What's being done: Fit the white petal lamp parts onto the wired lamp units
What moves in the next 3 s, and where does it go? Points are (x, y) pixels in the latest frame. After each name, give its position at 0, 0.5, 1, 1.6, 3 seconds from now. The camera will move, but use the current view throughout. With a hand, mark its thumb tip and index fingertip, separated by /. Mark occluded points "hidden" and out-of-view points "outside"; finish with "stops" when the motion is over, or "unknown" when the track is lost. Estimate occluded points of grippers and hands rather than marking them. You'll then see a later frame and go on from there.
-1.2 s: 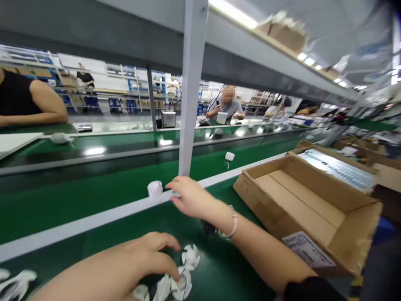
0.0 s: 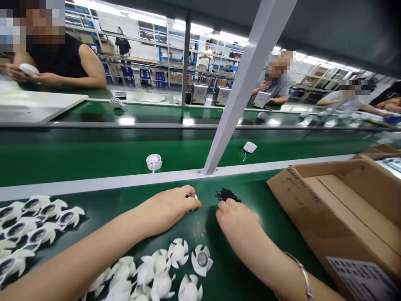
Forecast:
white petal part: (192, 199) (187, 195) (182, 196) (183, 201) (181, 195)
left hand: (188, 209)/(200, 210) (187, 189)/(192, 180) (187, 201)/(186, 189) (187, 213)/(187, 201) (184, 196)/(185, 183)
right hand: (229, 219)/(224, 224) (228, 217)/(221, 218) (214, 209)/(212, 213) (189, 202)/(190, 204) unknown

